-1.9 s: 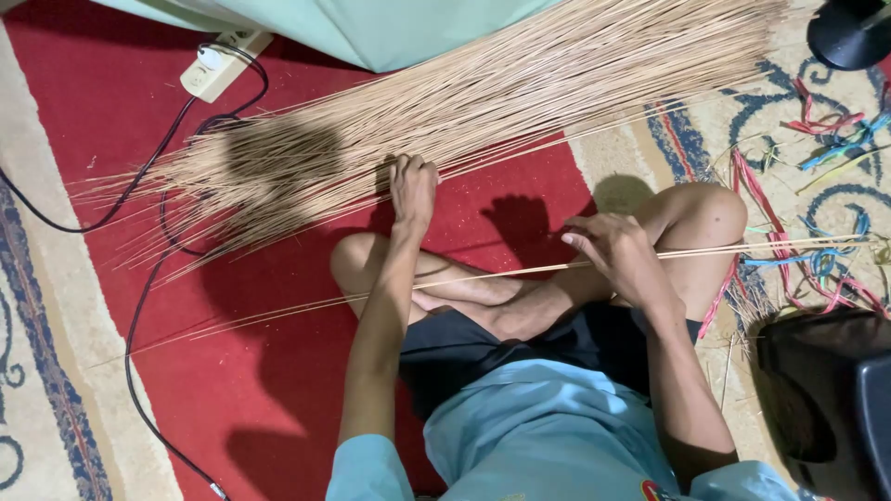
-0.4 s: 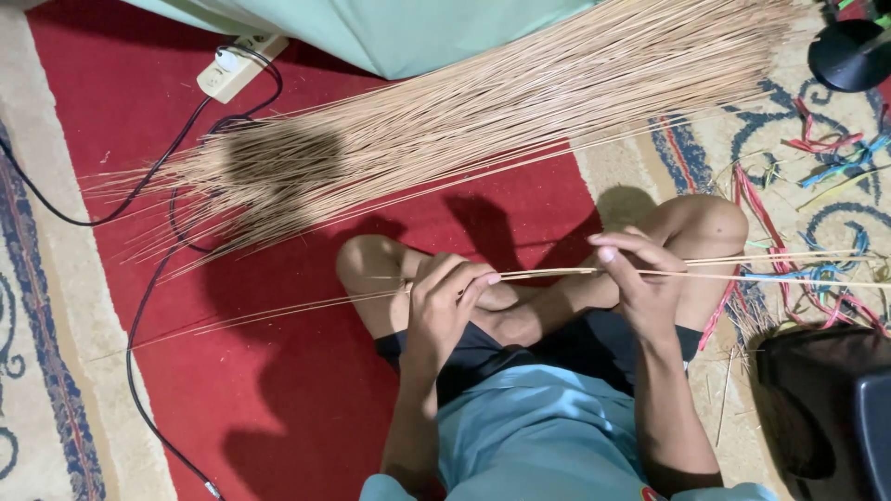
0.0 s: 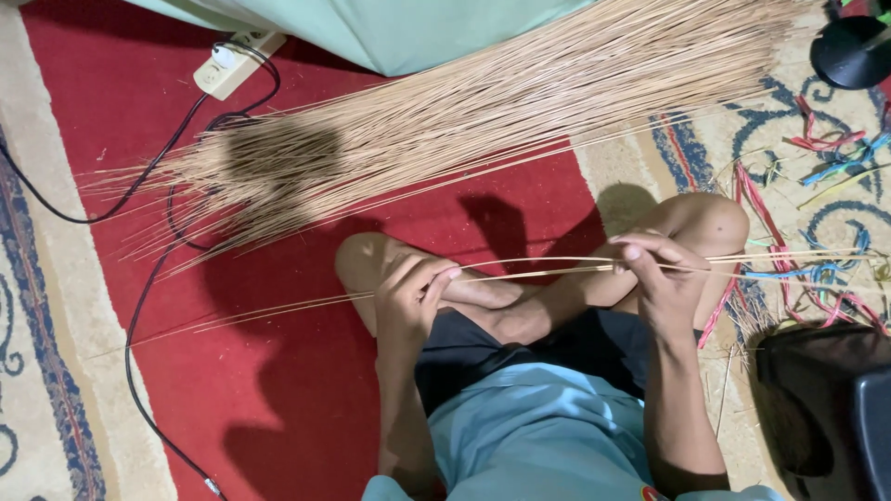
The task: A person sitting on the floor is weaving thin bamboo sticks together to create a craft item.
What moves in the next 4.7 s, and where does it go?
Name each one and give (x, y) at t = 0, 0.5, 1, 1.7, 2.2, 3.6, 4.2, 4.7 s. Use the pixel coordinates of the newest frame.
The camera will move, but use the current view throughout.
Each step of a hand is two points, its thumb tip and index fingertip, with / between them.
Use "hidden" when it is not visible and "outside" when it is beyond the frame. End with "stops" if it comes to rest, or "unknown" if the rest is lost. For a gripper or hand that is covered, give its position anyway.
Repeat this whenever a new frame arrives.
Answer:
small bunch of thin bamboo sticks: (526, 274) (526, 278) (527, 280) (514, 285) (514, 284) (512, 288) (512, 287) (507, 282)
single thin bamboo stick: (668, 267) (674, 288) (681, 275) (672, 302) (672, 299) (673, 365) (667, 331) (661, 303)
left hand: (460, 271)/(460, 267) (496, 270)/(501, 267) (494, 275)/(497, 269) (481, 296)/(490, 280) (501, 299)/(510, 291) (489, 301)/(500, 302) (470, 311)/(483, 297) (492, 290)/(499, 288)
right hand: (619, 243)/(616, 237) (589, 254)/(590, 248) (615, 252)/(602, 258) (550, 288)/(539, 286) (522, 301)/(524, 292) (502, 305)/(503, 311) (521, 300)/(517, 302) (519, 291)/(517, 291)

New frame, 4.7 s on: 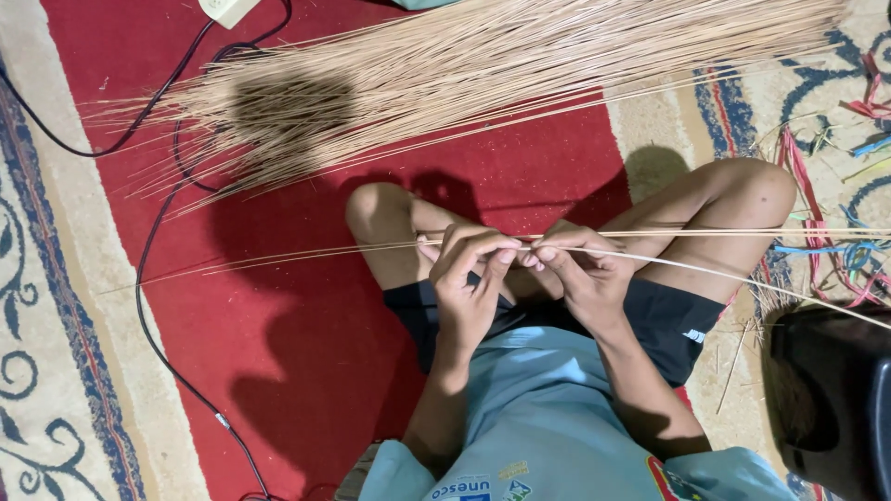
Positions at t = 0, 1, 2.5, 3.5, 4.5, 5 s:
single thin bamboo stick: (693, 267) (691, 221) (698, 240) (711, 233) (701, 257) (699, 273)
left hand: (511, 244)/(517, 243) (521, 239)/(519, 237) (511, 240)/(511, 237) (532, 264)/(533, 265) (527, 252)/(519, 230) (504, 231)/(508, 239)
right hand: (538, 248)/(535, 248) (534, 230)/(530, 234) (523, 244)/(524, 240) (554, 235)/(540, 254) (583, 232)/(573, 247) (552, 245)/(548, 259)

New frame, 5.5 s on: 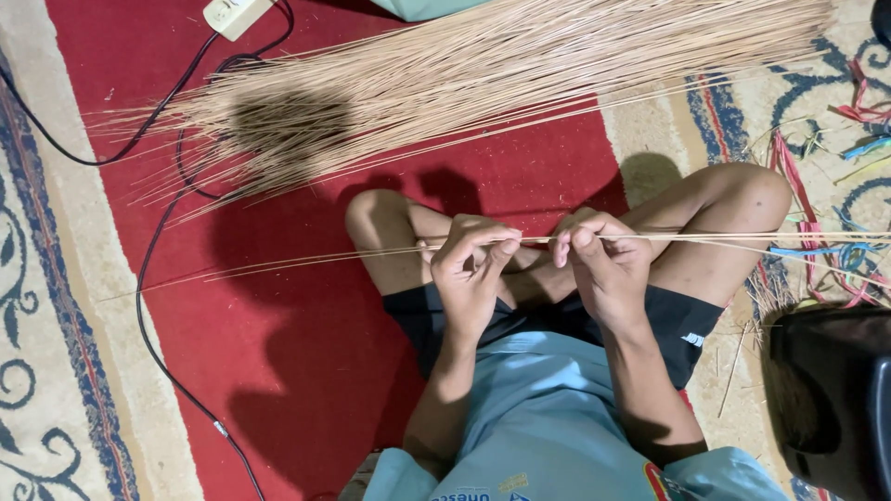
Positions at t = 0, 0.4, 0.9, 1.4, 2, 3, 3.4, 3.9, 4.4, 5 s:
single thin bamboo stick: (689, 239) (688, 241) (689, 236) (691, 211) (689, 217) (692, 244) (691, 213) (688, 240) (686, 205) (682, 227)
left hand: (520, 238)/(517, 232) (502, 230)/(514, 229) (513, 232)/(516, 232) (519, 242)/(524, 239) (514, 240)/(518, 235) (500, 233)/(504, 228) (514, 245)/(523, 241) (509, 243)/(509, 253) (523, 241)/(525, 241) (500, 235)/(505, 245)
right hand: (574, 229)/(562, 244) (566, 230)/(556, 237) (528, 234)/(527, 232) (551, 220)/(536, 238) (530, 240)/(529, 238) (530, 234)/(528, 224) (554, 220)/(534, 236) (516, 253)/(525, 243) (535, 239)/(532, 245) (586, 219)/(582, 222)

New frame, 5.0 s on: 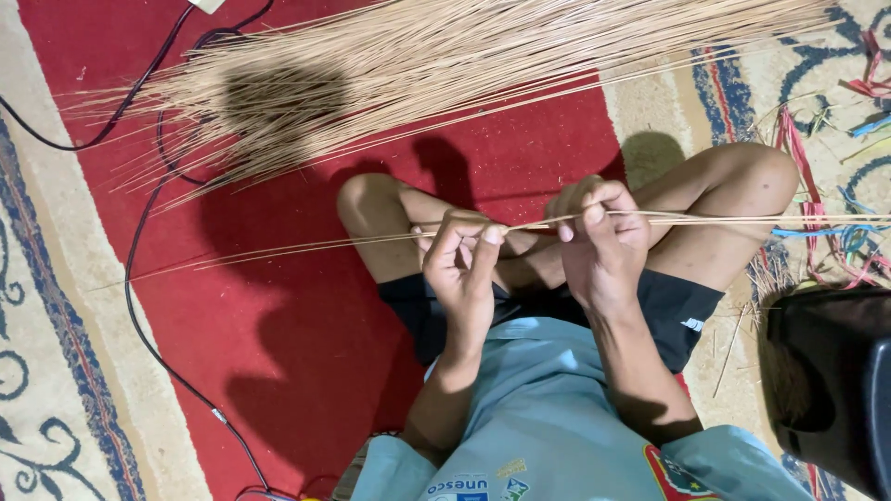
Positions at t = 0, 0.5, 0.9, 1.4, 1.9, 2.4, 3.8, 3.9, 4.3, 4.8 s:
single thin bamboo stick: (689, 217) (693, 199) (685, 201) (691, 199) (679, 181) (690, 182) (680, 216) stops
left hand: (497, 225)/(503, 235) (502, 215)/(504, 220) (480, 210)/(485, 214) (496, 217)/(501, 219) (481, 217)/(486, 218) (493, 225)/(498, 226) (520, 212)/(520, 203) (515, 203)/(516, 206) (512, 198)/(519, 211) (529, 201)/(526, 202)
right hand: (587, 207)/(583, 210) (514, 221)/(513, 217) (529, 228)/(523, 193) (508, 224)/(513, 217) (627, 174)/(602, 168) (552, 208)/(539, 216) (578, 195)/(558, 210) stops

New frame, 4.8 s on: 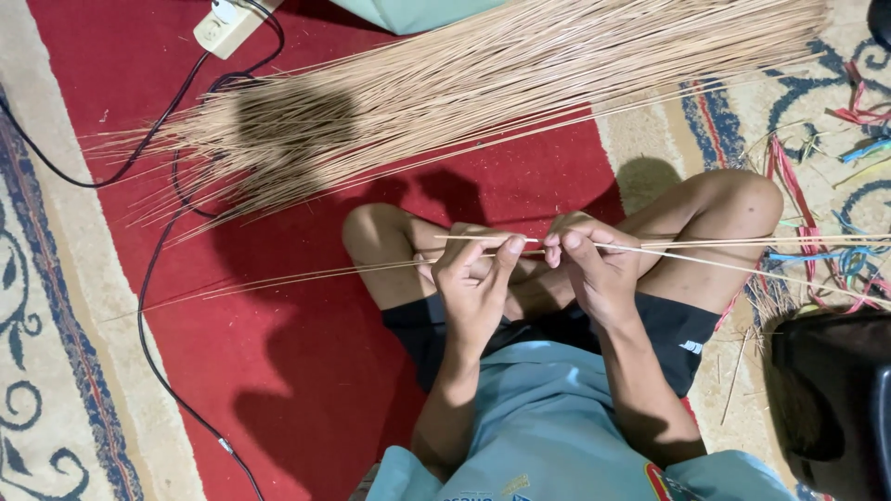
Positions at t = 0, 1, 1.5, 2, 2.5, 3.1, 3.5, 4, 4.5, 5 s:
single thin bamboo stick: (661, 253) (653, 247) (648, 247) (649, 246) (631, 207) (639, 238) (637, 231) (634, 246) (634, 260) (631, 251)
left hand: (520, 237)/(517, 237) (487, 238)/(511, 239) (502, 250)/(521, 246) (496, 245)/(514, 246) (494, 245)/(513, 246) (509, 249)/(519, 247) (519, 248)/(526, 253) (523, 255)/(520, 257) (504, 246)/(505, 251) (514, 248)/(513, 253)
right hand: (564, 233)/(552, 248) (565, 236)/(547, 230) (549, 250)/(549, 242) (533, 253)/(530, 249) (538, 251)/(534, 238) (546, 246)/(530, 244) (555, 245)/(539, 253) (541, 256)/(524, 257) (530, 255)/(518, 258) (545, 251)/(530, 248)

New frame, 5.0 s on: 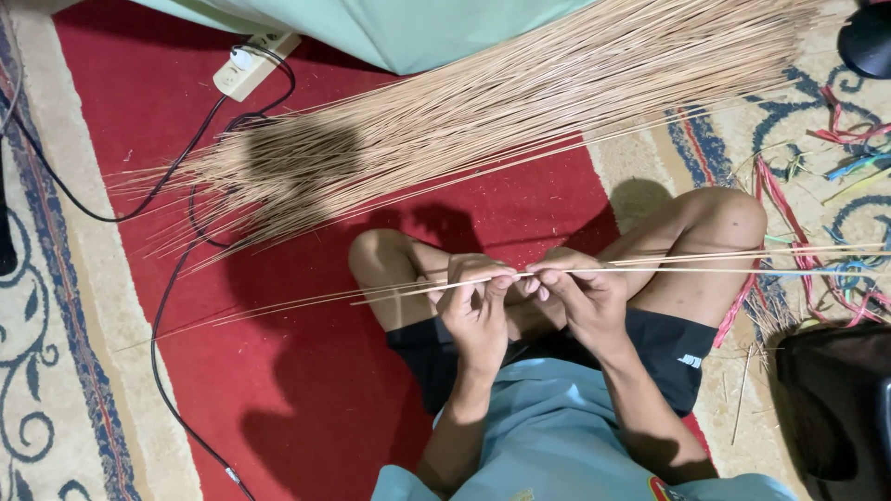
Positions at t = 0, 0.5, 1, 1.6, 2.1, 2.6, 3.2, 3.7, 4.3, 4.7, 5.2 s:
single thin bamboo stick: (620, 270) (620, 264) (622, 255) (611, 273) (613, 270) (609, 269) (608, 278) (603, 270) (601, 263) (597, 268) (589, 268)
left hand: (510, 269)/(510, 275) (515, 270)/(521, 275) (527, 286)/(531, 284) (516, 274)/(518, 277) (535, 279)/(537, 281) (514, 269)/(516, 271) (517, 270)/(521, 284) (527, 281)/(523, 276) (522, 279)/(521, 275) (517, 278)/(519, 275) (508, 273)/(510, 272)
right hand: (539, 272)/(526, 270) (541, 275)/(534, 272) (578, 250)/(538, 278) (542, 288)/(545, 273) (548, 275)/(545, 283) (564, 264)/(554, 280) (555, 274)/(545, 291) (555, 269)/(549, 290) (535, 277)/(527, 277) (534, 284)/(532, 291) (563, 294)/(563, 304)

